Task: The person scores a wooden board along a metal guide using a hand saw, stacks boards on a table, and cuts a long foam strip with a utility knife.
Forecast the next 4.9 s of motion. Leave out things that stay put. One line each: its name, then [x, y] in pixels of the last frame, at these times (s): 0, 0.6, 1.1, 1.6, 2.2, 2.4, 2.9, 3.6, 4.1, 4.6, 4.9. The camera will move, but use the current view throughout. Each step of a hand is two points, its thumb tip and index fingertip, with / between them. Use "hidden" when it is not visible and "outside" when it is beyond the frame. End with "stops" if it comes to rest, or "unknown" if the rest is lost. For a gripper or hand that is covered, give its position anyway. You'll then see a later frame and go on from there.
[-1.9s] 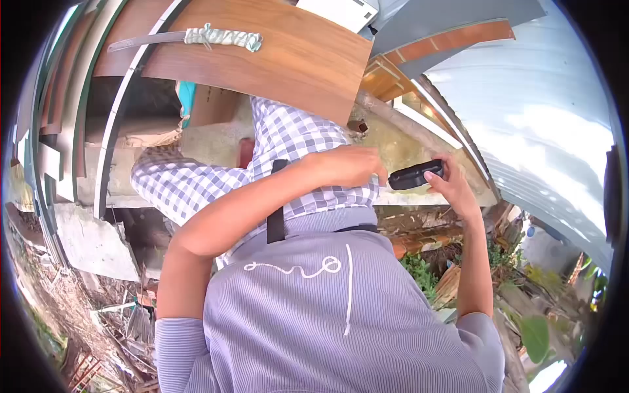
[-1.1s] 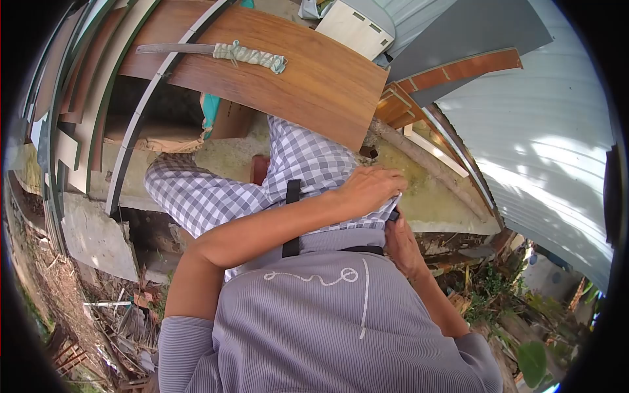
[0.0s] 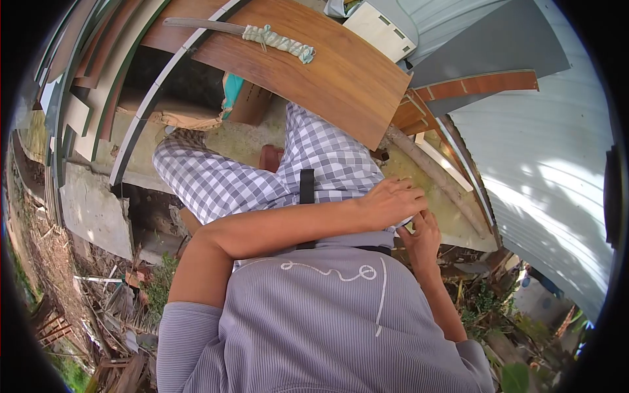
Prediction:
hand saw with cloth-wrapped handle: [239, 29] [239, 29] [239, 29] [239, 29] [239, 29] [240, 43] [230, 78] [229, 73] [222, 70] [218, 70] [234, 79]
long narrow white board strip: [172, 67] [172, 67] [172, 67] [172, 67] [168, 71] [171, 71] [169, 79] stops
left hand: [408, 210]/[416, 205] [400, 202]/[404, 198] [387, 196]/[394, 193] [368, 178]/[377, 167] [175, 68]/[161, 57] [181, 64]/[171, 64] stops
right hand: [397, 230]/[407, 219] [381, 216]/[378, 207] [375, 207]/[377, 191] [410, 179]/[407, 168] [253, 42]/[246, 16] [243, 66]/[236, 34] [248, 105]/[233, 78] [248, 99]/[233, 75] [243, 97]/[224, 72] [239, 97]/[220, 70] [253, 107]/[235, 80]

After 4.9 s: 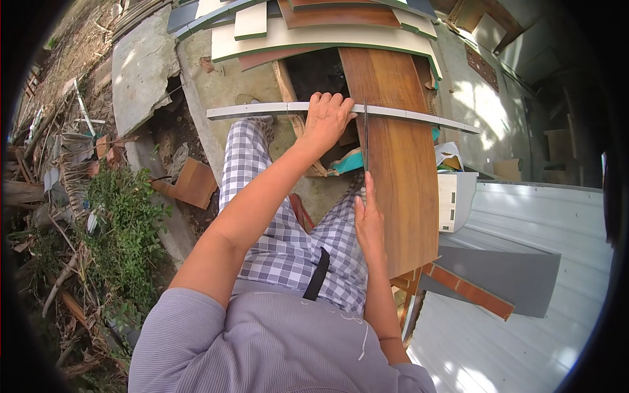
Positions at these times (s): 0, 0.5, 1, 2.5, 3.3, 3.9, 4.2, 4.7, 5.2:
hand saw with cloth-wrapped handle: [367, 167] [368, 168] [368, 154] [377, 171] [378, 150] [376, 156] [378, 141] [377, 127] [376, 154]
left hand: [353, 114]/[348, 107] [353, 115]/[348, 108] [353, 115]/[347, 107] [369, 108]/[365, 95] [372, 107]/[362, 102] stops
right hand: [358, 198]/[370, 172] [359, 211]/[377, 185] [363, 195]/[375, 167] [369, 211]/[381, 188] [367, 189]/[380, 165] [367, 195]/[381, 170] [367, 180]/[380, 156] [368, 166]/[382, 140] [367, 194]/[381, 168]

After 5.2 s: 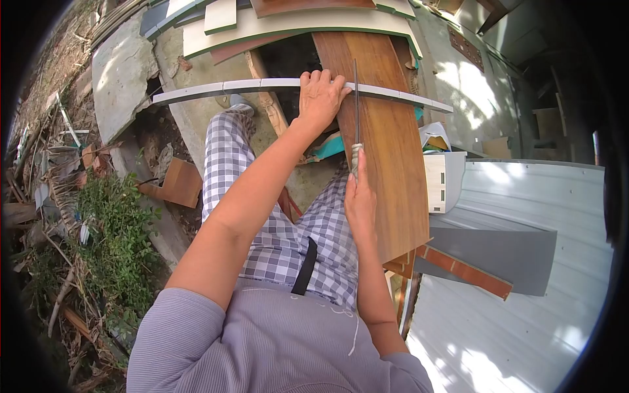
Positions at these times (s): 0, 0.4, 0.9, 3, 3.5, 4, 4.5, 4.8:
hand saw with cloth-wrapped handle: [357, 137] [358, 132] [357, 99] [358, 130] [358, 116] [357, 120] [360, 156] [360, 150]
right hand: [350, 179]/[362, 151] [352, 173]/[363, 145] [349, 139]/[363, 110] [352, 169]/[365, 142] [352, 155]/[364, 129] [352, 160]/[365, 132] [353, 196]/[366, 170] [352, 192]/[363, 167]

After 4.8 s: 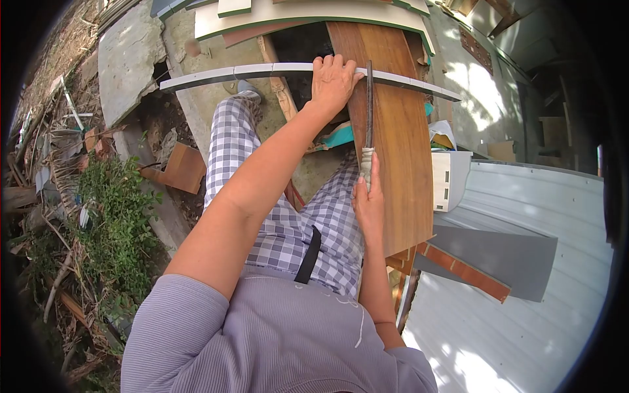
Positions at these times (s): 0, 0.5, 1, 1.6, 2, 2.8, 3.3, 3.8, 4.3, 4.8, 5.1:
hand saw with cloth-wrapped handle: [370, 140] [370, 86] [369, 104] [368, 117] [369, 104] [368, 148] [369, 93] [368, 83] [368, 129] [367, 129] [366, 134]
right hand: [360, 182]/[372, 157] [365, 119]/[377, 93] [363, 140]/[376, 115] [361, 157]/[374, 130] [362, 142]/[374, 116] [361, 181]/[373, 156] [362, 130]/[376, 104] [363, 122]/[374, 96] [362, 166]/[375, 140] [361, 166]/[374, 139] [358, 173]/[371, 147]

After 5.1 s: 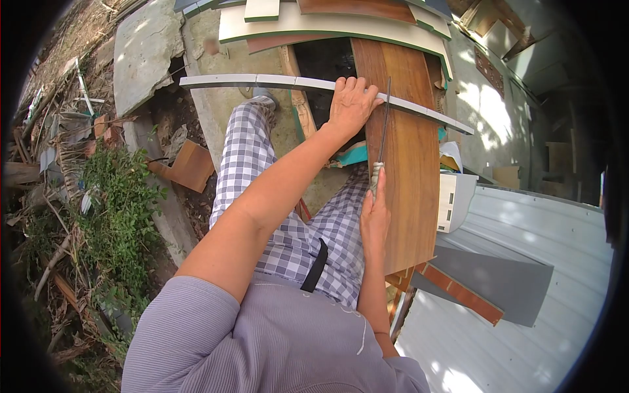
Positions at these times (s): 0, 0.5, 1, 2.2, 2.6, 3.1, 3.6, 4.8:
hand saw with cloth-wrapped handle: [380, 155] [381, 155] [387, 124] [380, 167] [388, 109] [382, 146] [386, 109] [381, 145]
left hand: [380, 101]/[370, 95] [381, 101]/[370, 95] [380, 101]/[370, 95] [381, 101]/[370, 95] [381, 101]/[371, 95] [378, 83]/[369, 79] [377, 97]/[369, 91] [376, 97]/[369, 91]
right hand: [369, 193]/[385, 168] [369, 192]/[385, 168] [377, 161]/[392, 137] [371, 200]/[386, 176] [380, 146]/[393, 122] [371, 188]/[386, 162] [379, 147]/[393, 121] [370, 181]/[386, 155]

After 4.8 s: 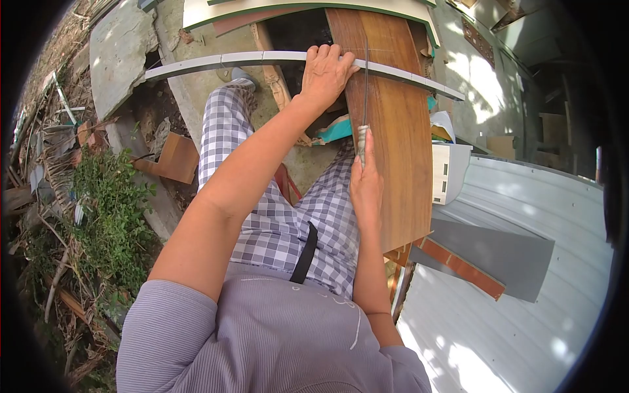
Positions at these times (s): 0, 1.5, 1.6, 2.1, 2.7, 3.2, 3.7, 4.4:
hand saw with cloth-wrapped handle: [366, 118] [367, 75] [368, 63] [358, 124] [365, 76] [356, 128] [358, 121] [360, 104]
left hand: [357, 67]/[349, 61] [357, 66]/[347, 62] [357, 66]/[347, 62] [356, 60]/[346, 57] [353, 67]/[345, 61] [352, 66]/[343, 60] [348, 72]/[338, 68] [348, 72]/[338, 69]
right hand: [357, 157]/[372, 129] [358, 118]/[374, 90] [361, 101]/[376, 72] [351, 167]/[366, 137] [357, 118]/[371, 89] [348, 170]/[365, 140] [352, 161]/[367, 129] [354, 146]/[369, 116]

